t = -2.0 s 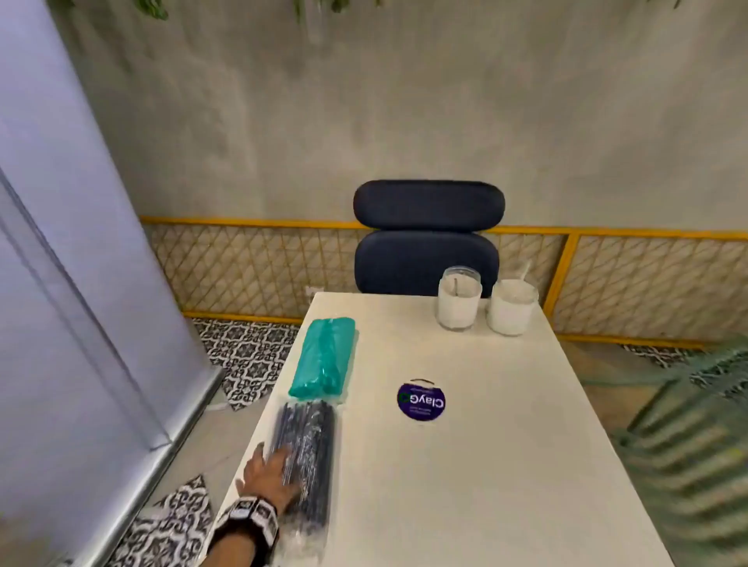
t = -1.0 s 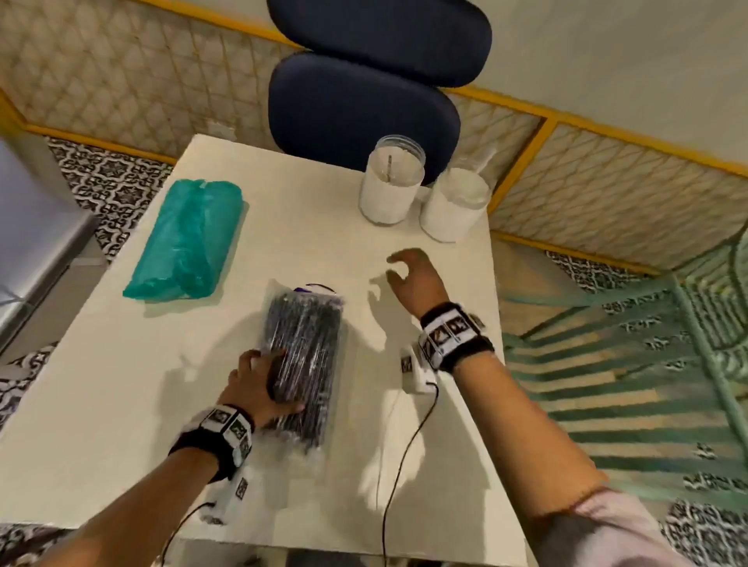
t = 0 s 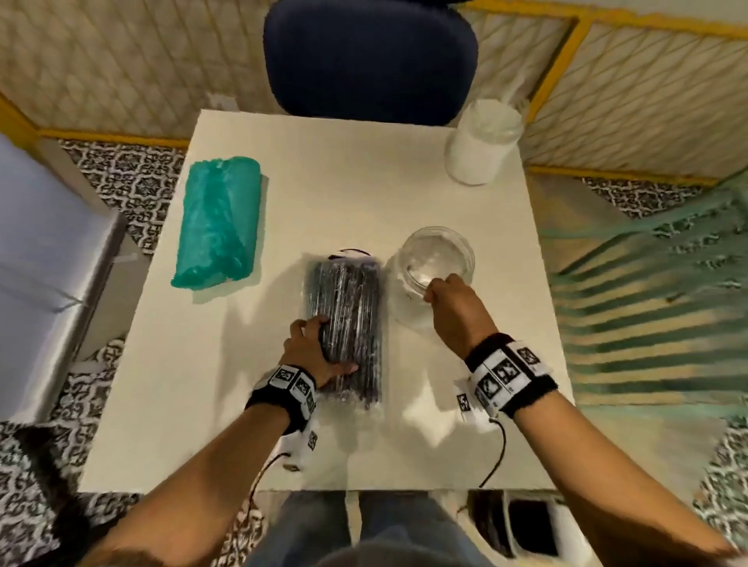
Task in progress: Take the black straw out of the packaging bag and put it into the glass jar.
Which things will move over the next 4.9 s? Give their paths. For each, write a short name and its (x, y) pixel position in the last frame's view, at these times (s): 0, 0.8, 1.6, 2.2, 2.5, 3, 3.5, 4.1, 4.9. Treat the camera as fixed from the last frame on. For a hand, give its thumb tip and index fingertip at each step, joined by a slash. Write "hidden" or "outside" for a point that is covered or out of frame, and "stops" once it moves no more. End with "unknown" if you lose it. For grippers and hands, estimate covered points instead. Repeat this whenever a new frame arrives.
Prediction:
clear plastic packaging bag: (346, 337) (269, 381) (187, 438) (244, 420) (226, 435) (228, 427) (223, 426) (289, 399) (286, 404)
glass jar: (429, 274) (440, 366) stops
bundle of black straws: hidden hidden hidden hidden hidden hidden (236, 420) (425, 325) (437, 346)
left hand: (358, 368)/(326, 321) (241, 414)/(250, 340) (304, 367)/(306, 360) (90, 487)/(131, 458) (82, 508)/(149, 470) (129, 461)/(129, 461) (137, 481)/(135, 437) (205, 414)/(201, 383) (213, 428)/(198, 393)
right hand: (437, 300)/(432, 301) (370, 385)/(362, 355) (336, 355)/(324, 366) (346, 335)/(337, 328) (234, 442)/(235, 447) (208, 449)/(222, 428) (227, 438)/(226, 421) (362, 313)/(365, 299) (437, 345)/(465, 241)

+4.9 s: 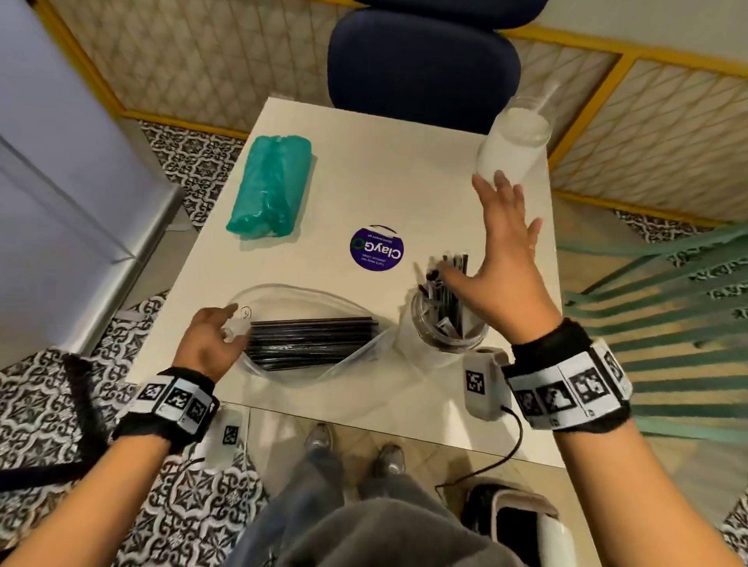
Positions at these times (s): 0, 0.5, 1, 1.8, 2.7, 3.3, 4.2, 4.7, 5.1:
clear plastic packaging bag: (306, 333) (302, 326) (288, 329) (316, 334) (315, 336) (314, 329) (322, 248) (238, 313) (234, 308)
bundle of black straws: hidden (313, 340) (307, 274) (499, 256) hidden hidden hidden hidden hidden
bundle of black straws: hidden hidden (315, 349) (315, 349) (315, 349) (332, 350) (348, 292) (371, 291) (434, 299)
left hand: (245, 337)/(237, 309) (239, 353)/(237, 315) (233, 338)/(230, 300) (259, 333)/(249, 300) (249, 335)/(244, 303) (247, 352)/(250, 307) (275, 299)/(272, 284) (181, 313)/(203, 309) (230, 310)/(236, 292)
right hand: (442, 265)/(474, 180) (304, 376)/(298, 329) (303, 303)/(303, 275) (468, 261)/(491, 237) (508, 300)/(497, 278) (298, 377)/(297, 336) (301, 276)/(304, 264) (320, 279)/(323, 265) (367, 294)/(369, 265)

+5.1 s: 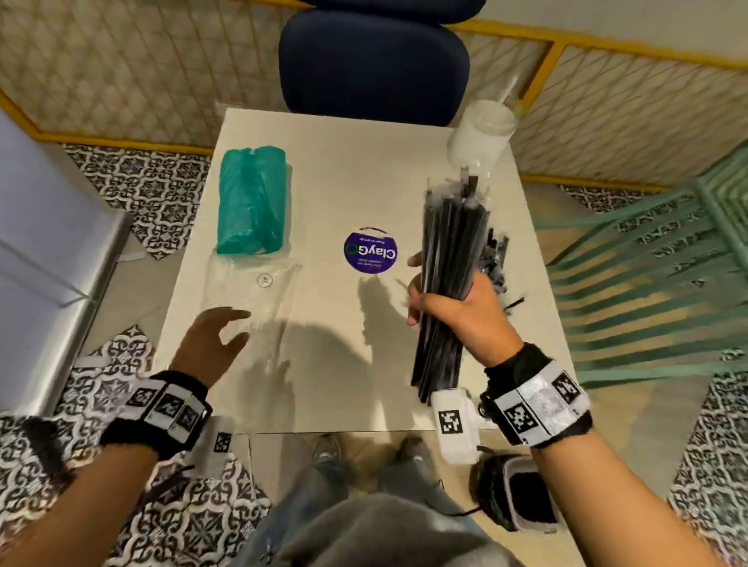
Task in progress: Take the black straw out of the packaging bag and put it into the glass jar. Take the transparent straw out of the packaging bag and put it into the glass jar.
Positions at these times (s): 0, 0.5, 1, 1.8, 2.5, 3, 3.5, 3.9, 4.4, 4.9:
green plastic packaging bag: (251, 200) (251, 200) (251, 200) (251, 200) (251, 200) (251, 200) (254, 186) (254, 203) (344, 224) (352, 318)
glass jar: (466, 316) (468, 320) (462, 324) (464, 323) (536, 333) stops
glass jar: (482, 136) (482, 136) (482, 136) (482, 136) (482, 136) (482, 136) (482, 136) (486, 127) (458, 188) (454, 296)
bundle of black straws: (448, 292) (581, 242) (502, 281) hidden hidden hidden hidden hidden hidden hidden
left hand: (243, 338)/(246, 319) (488, 346)/(465, 288) (482, 287)/(477, 279) (493, 334)/(471, 287) (358, 464)/(365, 472) (284, 494)/(263, 506) (282, 198)/(273, 179) (282, 206)/(239, 174) (360, 213)/(336, 189) (371, 319)/(337, 282)
right hand: (413, 300)/(407, 271) (541, 248)/(545, 242) (482, 293)/(491, 275) (519, 296)/(520, 247) (552, 356)/(582, 305) (499, 414)/(509, 405) (414, 181)/(425, 170) (481, 113)/(488, 110) (466, 190)/(453, 187) (457, 327)/(451, 329)

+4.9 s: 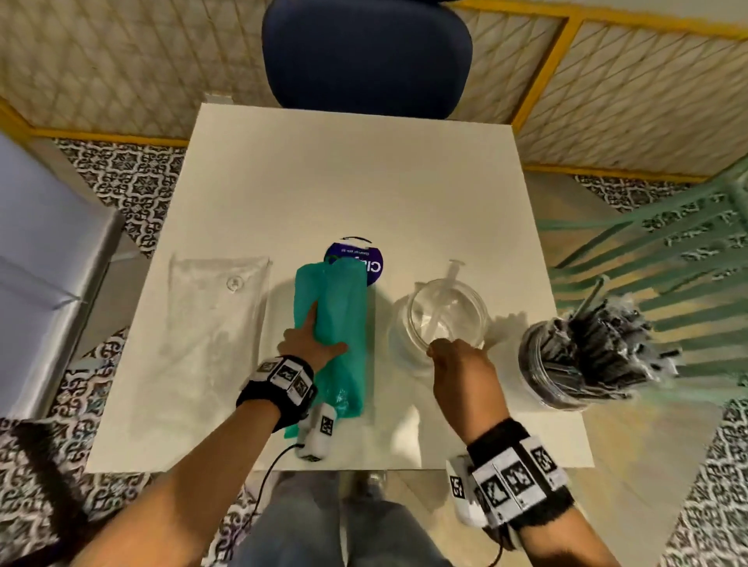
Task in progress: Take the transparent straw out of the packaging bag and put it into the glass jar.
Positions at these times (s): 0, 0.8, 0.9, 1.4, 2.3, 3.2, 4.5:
green plastic packaging bag: (332, 337) (304, 368) (305, 372) (318, 402) (301, 431) (332, 410) (344, 379)
glass jar: (438, 324) (434, 342) stops
bundle of transparent straws: hidden hidden hidden hidden (335, 378) (382, 357) (446, 313)
left hand: (348, 344)/(312, 301) (310, 423)/(262, 338) (315, 425)/(293, 341) (317, 454)/(298, 354) (314, 397)/(277, 305) (338, 385)/(337, 343) (349, 359)/(342, 347)
right hand: (439, 363)/(432, 365) (310, 418)/(335, 348) (305, 423)/(329, 361) (320, 394)/(347, 372) (301, 386)/(326, 345) (351, 351)/(365, 324) (417, 341)/(503, 285)

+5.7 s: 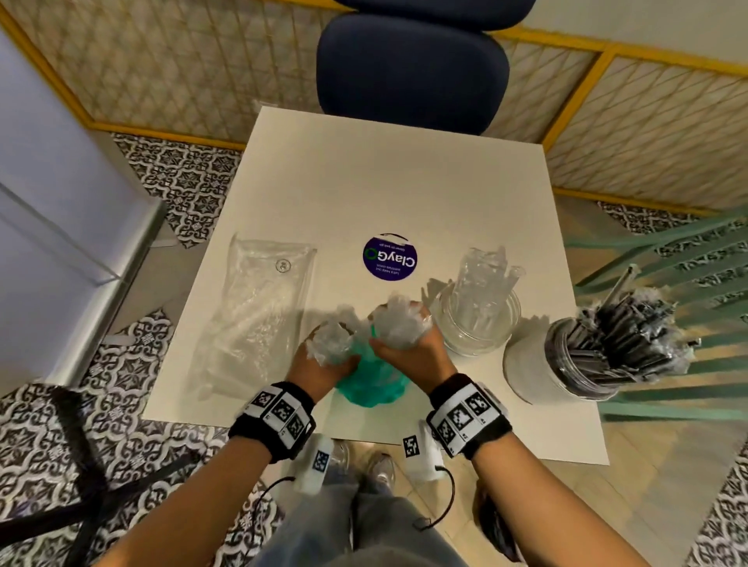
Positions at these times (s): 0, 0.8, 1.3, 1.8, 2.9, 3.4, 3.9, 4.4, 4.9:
green plastic packaging bag: (372, 376) (372, 389) (357, 388) (360, 357) (370, 310) (370, 310) (370, 310) (356, 311) (337, 292)
bundle of transparent straws: (399, 324) (417, 321) (390, 307) (463, 275) (512, 285) (496, 284) hidden hidden hidden
bundle of transparent straws: (331, 343) (354, 346) (364, 363) (344, 298) (358, 254) (358, 254) (358, 254) (358, 254) (366, 244)
left hand: (366, 357)/(362, 343) (364, 367)/(348, 326) (381, 369)/(378, 348) (364, 327)/(350, 308) (494, 341)/(474, 300) (499, 340)/(480, 295) (490, 343)/(455, 277) (339, 285)/(338, 261) (358, 304)/(329, 287)
right hand: (367, 337)/(379, 315) (391, 322)/(394, 310) (360, 323)/(373, 301) (430, 260)/(450, 240) (483, 286)/(501, 279) (472, 304)/(494, 277) (471, 337)/(513, 282) (468, 257)/(476, 231) (356, 251)/(365, 287)

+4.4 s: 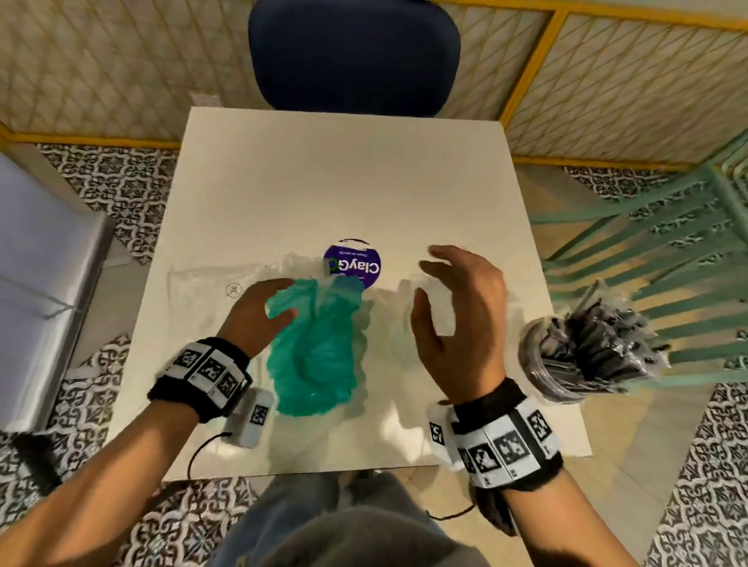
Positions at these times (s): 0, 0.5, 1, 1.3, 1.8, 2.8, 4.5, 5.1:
green plastic packaging bag: (314, 345) (293, 317) (264, 322) (250, 356) (234, 400) (195, 330) (263, 359) (263, 359)
glass jar: (450, 321) (450, 321) (450, 321) (450, 321) (450, 321) (450, 321) (439, 326) (449, 339)
bundle of transparent straws: (313, 270) (319, 263) (325, 255) (307, 263) (287, 281) (336, 264) (510, 244) (538, 281)
left hand: (295, 313)/(292, 285) (321, 328)/(290, 308) (293, 344)/(287, 282) (281, 364)/(282, 303) (261, 399)/(267, 346) (228, 336)/(212, 329) (442, 363)/(411, 292) (470, 356)/(425, 284)
right hand: (423, 291)/(428, 261) (313, 268)/(331, 300) (287, 260)/(293, 266) (303, 259)/(270, 253) (275, 275)/(261, 250) (307, 248)/(309, 240) (467, 248)/(475, 250) (511, 276)/(502, 263)

